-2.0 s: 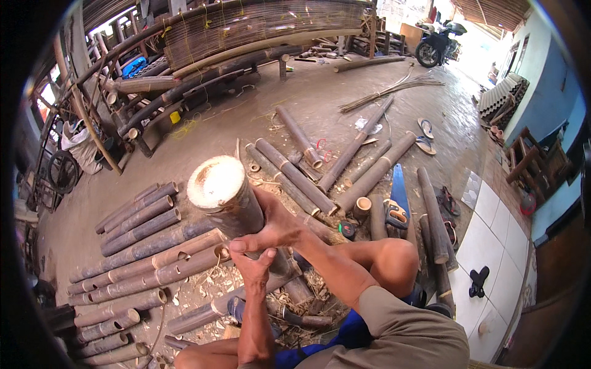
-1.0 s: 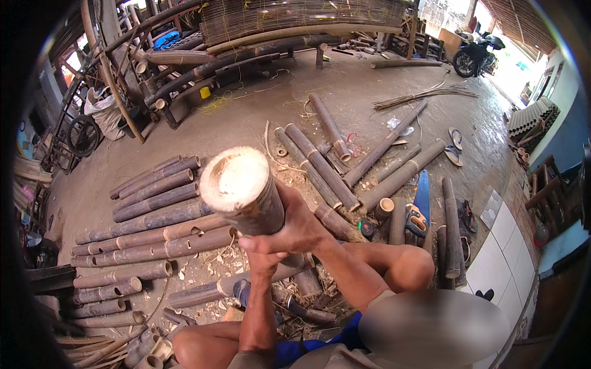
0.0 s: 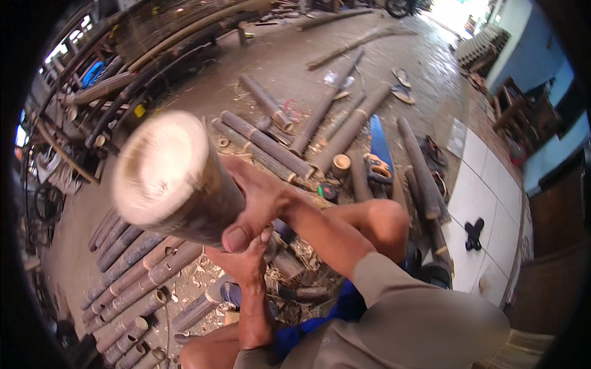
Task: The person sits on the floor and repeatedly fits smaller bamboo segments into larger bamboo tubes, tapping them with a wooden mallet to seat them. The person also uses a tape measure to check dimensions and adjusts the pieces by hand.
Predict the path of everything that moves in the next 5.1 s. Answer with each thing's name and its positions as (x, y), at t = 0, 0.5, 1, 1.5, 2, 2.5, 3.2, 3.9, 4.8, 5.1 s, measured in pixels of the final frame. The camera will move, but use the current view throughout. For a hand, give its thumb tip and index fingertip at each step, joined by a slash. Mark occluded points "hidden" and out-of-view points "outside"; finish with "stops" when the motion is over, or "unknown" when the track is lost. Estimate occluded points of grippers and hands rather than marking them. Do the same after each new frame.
dark bamboo segment with a pale closed end: (185, 189) (204, 244) (415, 190) (417, 203) (399, 178) stops
long bamboo tube with a round hole near one end: (212, 298) (212, 298) (212, 298) (212, 298) (224, 291) (151, 274) (238, 259) (247, 259) (238, 273) (239, 276)
black and green tape measure: (328, 192) (328, 192) (328, 192) (328, 192) (328, 192) (328, 192) (328, 192) (331, 187) (274, 259) (279, 271)
left hand: (252, 229)/(225, 210) (105, 253)/(131, 211) (234, 250)/(249, 254) (231, 264)/(245, 269) (226, 264)/(235, 268) (171, 251)/(159, 249) (239, 281)/(225, 260) (244, 284)/(231, 263) (248, 282)/(236, 263) (251, 281)/(239, 261)
right hand: (202, 251)/(163, 181) (295, 274)/(296, 229) (424, 231)/(424, 222) (423, 220)/(427, 219) (439, 202)/(442, 200) (288, 269)/(299, 251) (285, 258)/(290, 243) (321, 191)/(334, 182) (273, 241)/(268, 255) (269, 259)/(273, 267)

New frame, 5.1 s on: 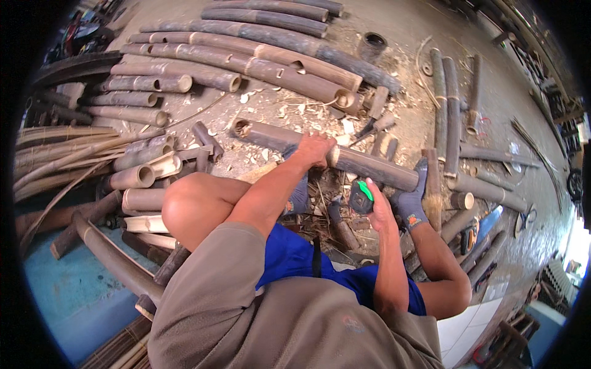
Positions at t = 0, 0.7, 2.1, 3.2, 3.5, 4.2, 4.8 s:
long bamboo tube with a round hole near one end: (328, 155) (322, 152) (326, 154) (331, 158) (331, 159) (332, 156) (314, 155)
black and green tape measure: (361, 196) (371, 173) (421, 180) (433, 184) (434, 183) (439, 169) (440, 185)
left hand: (320, 166)/(333, 143) (344, 166)/(346, 145) (247, 125)/(245, 126) (379, 171)/(376, 156) (380, 172)/(375, 156) (380, 173)/(374, 144) (366, 172)/(348, 156)
right hand: (369, 180)/(357, 185) (364, 173)/(369, 166) (413, 187)/(414, 173) (416, 191)/(419, 177) (415, 191)/(419, 177) (415, 176)/(420, 162) (393, 196)/(405, 197)

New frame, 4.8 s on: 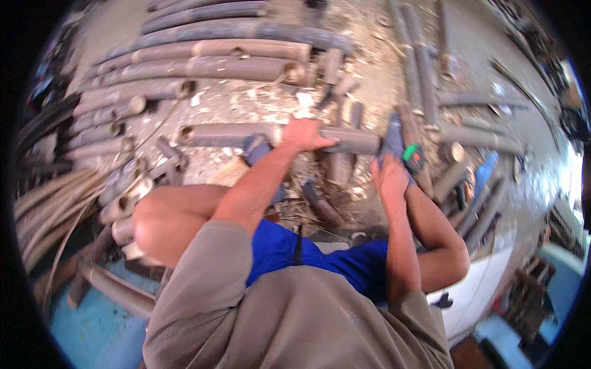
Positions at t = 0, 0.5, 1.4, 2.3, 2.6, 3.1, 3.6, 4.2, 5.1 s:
long bamboo tube with a round hole near one end: (280, 137) (280, 136) (281, 138) (279, 139) (281, 137) (277, 138) (276, 140) (280, 149) (280, 152)
broad knife with a brown handle: (319, 203) (319, 199) (342, 157) (339, 174) (347, 153) (326, 192) (325, 202) stops
left hand: (336, 144)/(316, 130) (340, 148)/(322, 133) (334, 146)/(316, 133) (334, 145)/(315, 133) (336, 143)/(318, 131) (336, 143)/(317, 132) (333, 137)/(314, 133) (335, 165)/(327, 137) (336, 165)/(327, 141)
right hand: (372, 164)/(386, 162) (321, 206)/(326, 199) (336, 166)/(340, 171) (333, 176)/(338, 183) (339, 158)/(343, 165) (322, 195)/(328, 193) (345, 158)/(353, 160) (445, 76)/(455, 81) (448, 76)/(452, 83)

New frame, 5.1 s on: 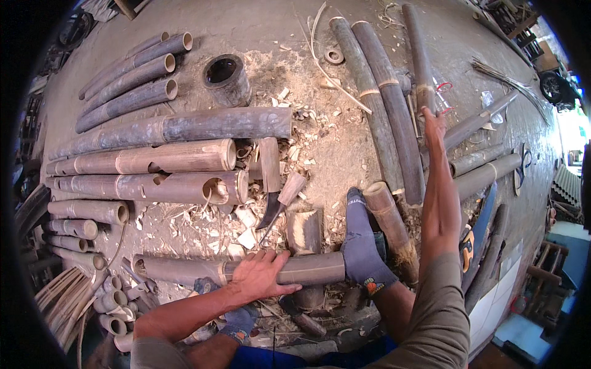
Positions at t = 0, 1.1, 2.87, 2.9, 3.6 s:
long bamboo tube with a round hole near one end: (238, 272) (231, 298) stops
broad knife with a brown handle: (300, 316) hidden (333, 286) (332, 280) (327, 282)
brown bamboo segment with a trimmed end: (419, 59) (243, 368) outside outside outside
left hand: (299, 289)/(285, 254) (293, 276)/(270, 240) (352, 320)/(307, 261) (353, 318)/(307, 259) (352, 287)/(312, 230)
right hand: (425, 107)/(430, 112) (288, 319)/(310, 294) (331, 300)/(336, 298) (329, 296)/(335, 293) (326, 293)/(331, 294)

